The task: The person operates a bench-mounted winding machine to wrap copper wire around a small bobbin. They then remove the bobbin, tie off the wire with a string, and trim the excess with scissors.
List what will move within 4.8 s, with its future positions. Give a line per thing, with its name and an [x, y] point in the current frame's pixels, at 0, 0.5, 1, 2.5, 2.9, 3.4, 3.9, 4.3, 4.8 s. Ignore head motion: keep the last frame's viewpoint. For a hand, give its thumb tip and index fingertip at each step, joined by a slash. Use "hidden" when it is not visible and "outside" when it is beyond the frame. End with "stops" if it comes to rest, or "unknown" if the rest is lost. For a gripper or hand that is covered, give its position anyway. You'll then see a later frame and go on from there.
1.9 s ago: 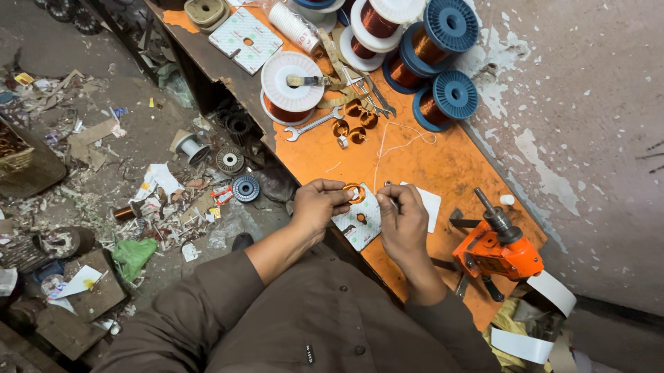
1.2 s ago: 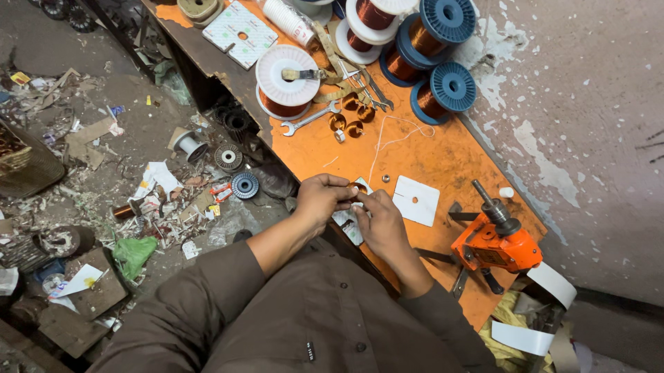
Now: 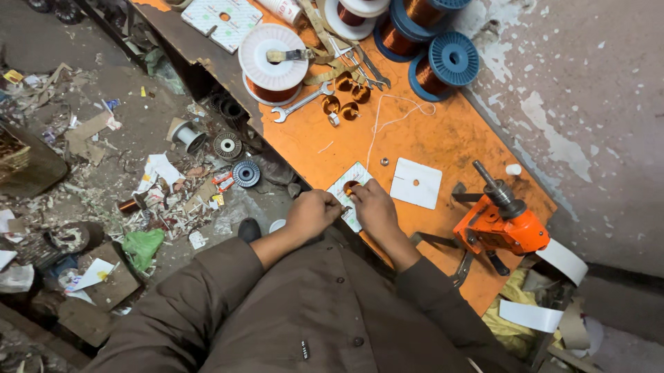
small copper wire coil: [351, 189] [347, 197] [352, 202] stops
left hand: [341, 209]/[336, 208] [343, 215]/[342, 211] [346, 214]/[354, 204] [346, 216]/[350, 210] [337, 215]/[337, 212] [339, 219]/[338, 215] [338, 211]/[334, 209] [344, 200]/[344, 203] [347, 192]/[344, 195]
right hand: [351, 195]/[352, 189] [346, 217]/[346, 208] [346, 221]/[348, 216] [352, 214]/[350, 213] [352, 219]/[357, 218] [353, 219]/[357, 216] [358, 215]/[361, 215] [355, 210]/[358, 212] [389, 205]/[382, 217]

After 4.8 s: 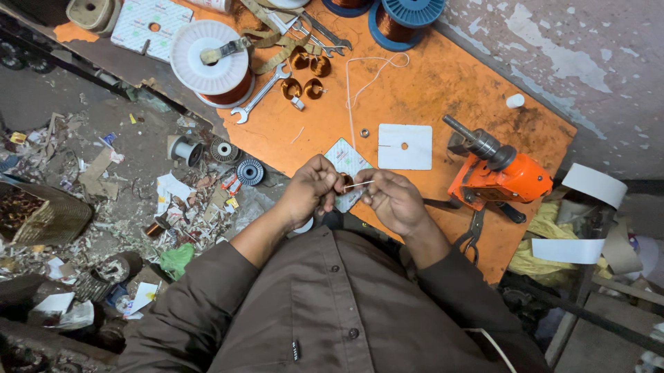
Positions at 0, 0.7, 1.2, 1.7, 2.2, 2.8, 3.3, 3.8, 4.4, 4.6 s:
small copper wire coil: [343, 182] [345, 180] [336, 174] [337, 171] [334, 171] [335, 171] [341, 174] stops
long white string: [351, 109] [363, 105] stops
left hand: [334, 173]/[332, 176] [341, 175]/[338, 180] [327, 159]/[331, 165] [324, 170]/[322, 172] [323, 173]/[323, 161] [334, 183]/[325, 156] [337, 178]/[319, 160] stops
right hand: [381, 175]/[376, 189] [383, 161]/[377, 182] [366, 177]/[360, 189] [358, 174]/[353, 189] [347, 187]/[355, 164] [340, 172]/[341, 170] [355, 182]/[351, 179] [353, 176]/[354, 175] stops

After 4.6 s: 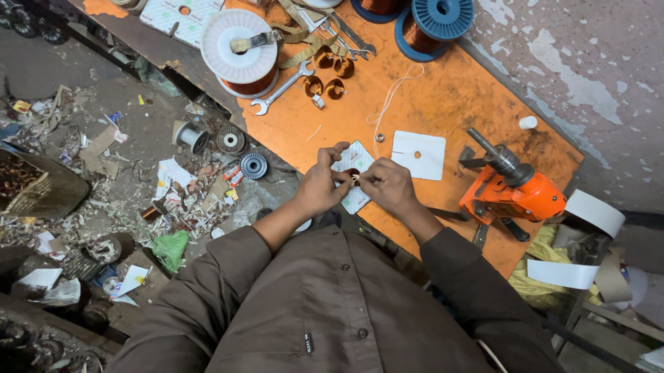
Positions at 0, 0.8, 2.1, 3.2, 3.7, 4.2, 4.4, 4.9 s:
small copper wire coil: [352, 177] [355, 174] [353, 209] [373, 202] [380, 218] [379, 209] [378, 206] [377, 197]
long white string: [382, 112] [381, 112] [385, 116] [407, 118] [413, 111] [402, 127] stops
left hand: [349, 182]/[335, 161] [332, 168]/[332, 168] [340, 198]/[344, 198] [373, 175]/[373, 181] [383, 183]/[382, 188] [389, 184]/[383, 183] [395, 187]/[390, 180] [380, 209]/[390, 174]
right hand: [361, 179]/[364, 176] [371, 177]/[376, 179] [387, 188]/[385, 207] [383, 156]/[389, 154] [382, 149]/[392, 142] [381, 201]/[392, 184] [381, 198]/[388, 181] [395, 191]/[393, 189]

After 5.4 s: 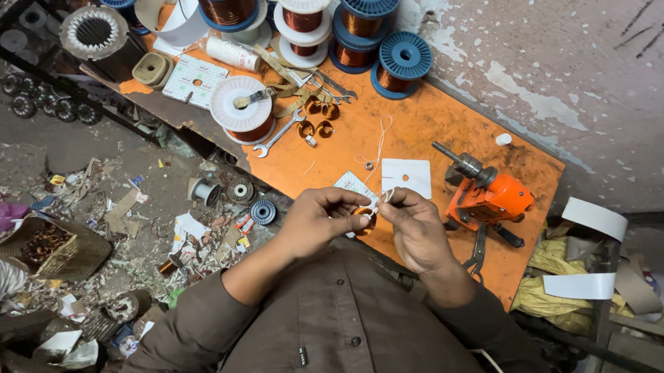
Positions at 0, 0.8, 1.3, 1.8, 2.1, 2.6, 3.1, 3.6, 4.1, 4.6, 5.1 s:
small copper wire coil: [363, 220] [339, 236] [340, 234] [340, 229] [336, 230] [339, 233] [342, 238] [343, 239] [342, 239] [344, 239] [346, 245]
long white string: [379, 153] [379, 160] [376, 168] [380, 164] [381, 162] [383, 160] stops
large metal scissors: [477, 257] [477, 257] [475, 287] [429, 300] [409, 261] [401, 225] [400, 229] [405, 227] [409, 224] [410, 227] [403, 231]
left hand: [364, 223]/[368, 206] [342, 227]/[344, 228] [343, 228]/[346, 223] [344, 225]/[335, 192] [340, 230]/[329, 190] [346, 236]/[335, 180] [345, 238]/[333, 172] [338, 242]/[333, 172] [336, 242]/[333, 171] [343, 242]/[337, 169] [343, 245]/[341, 168]
right hand: [386, 209]/[384, 202] [416, 252]/[423, 246] [454, 323]/[470, 320] [405, 343]/[418, 325] [384, 320]/[394, 288] [358, 299]/[368, 257] [363, 299]/[386, 268] [366, 306]/[384, 265] [370, 311]/[383, 265] [372, 311]/[382, 262] [365, 305]/[388, 267]

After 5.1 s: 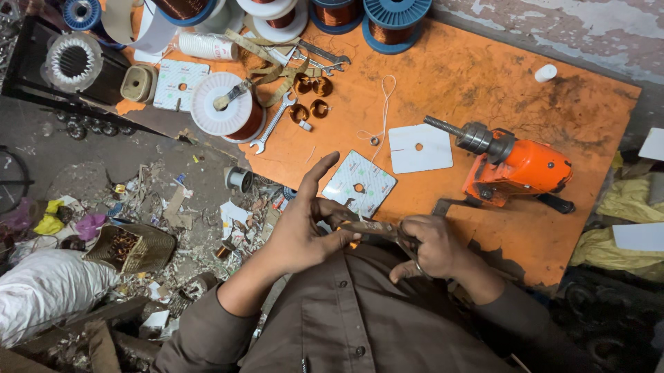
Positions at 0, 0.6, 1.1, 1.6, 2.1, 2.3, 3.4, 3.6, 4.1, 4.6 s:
left hand: [348, 236]/[333, 153] [351, 243]/[346, 162] [358, 247]/[352, 165] [358, 250]/[356, 166] [355, 245]/[349, 166] [356, 240]/[347, 165] [359, 244]/[345, 167] [360, 243]/[344, 165] [356, 241]/[342, 164] [356, 237]/[341, 160]
right hand: [391, 285]/[414, 241] [393, 285]/[417, 244] [396, 295]/[406, 234] [399, 297]/[405, 236] [398, 293]/[396, 230] [396, 295]/[395, 229] [385, 285]/[388, 232] [388, 294]/[400, 229] [386, 287]/[405, 232] [388, 280]/[405, 222]

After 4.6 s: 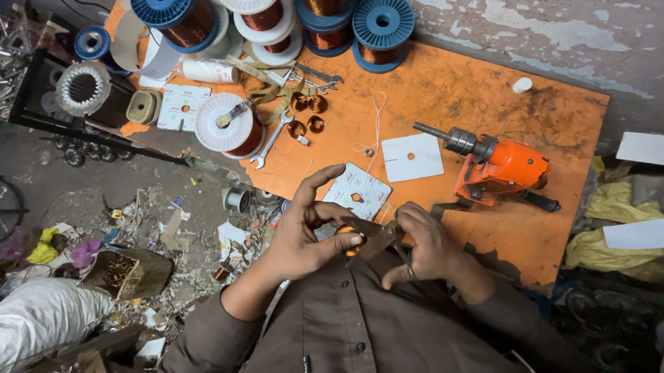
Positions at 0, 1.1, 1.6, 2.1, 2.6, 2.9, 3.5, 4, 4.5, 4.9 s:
small copper wire coil: [349, 240] [308, 194] [303, 105] stops
long white string: [377, 146] [378, 148] [378, 148] [378, 148] [378, 148] [378, 148] [380, 149] [357, 140] [329, 160] [329, 160]
large metal scissors: [392, 234] [421, 230] [448, 259] [542, 283] [519, 226] [514, 226] [508, 226] stops
square plate with green print: [356, 197] [356, 197] [356, 197] [356, 197] [356, 197] [356, 197] [356, 197] [356, 197] [366, 192] [376, 207]
small white bobbin: [303, 140] [303, 140] [303, 140] [303, 140] hidden hidden hidden hidden hidden [302, 189]
left hand: [355, 241]/[338, 169] [307, 188]/[305, 183] [319, 135]/[319, 129] outside [312, 153]/[312, 145] [313, 149]/[310, 148] [316, 221]/[319, 210] [340, 136]/[340, 122] [291, 182]/[284, 151] [305, 195]/[312, 179]
right hand: [388, 286]/[401, 229] [419, 251]/[436, 257] [457, 289]/[469, 291] [552, 317]/[550, 312] [502, 247]/[517, 251] [500, 249]/[519, 246] [389, 240]/[393, 234] [376, 155]/[378, 141] [378, 233]/[365, 209] [391, 193]/[391, 187]

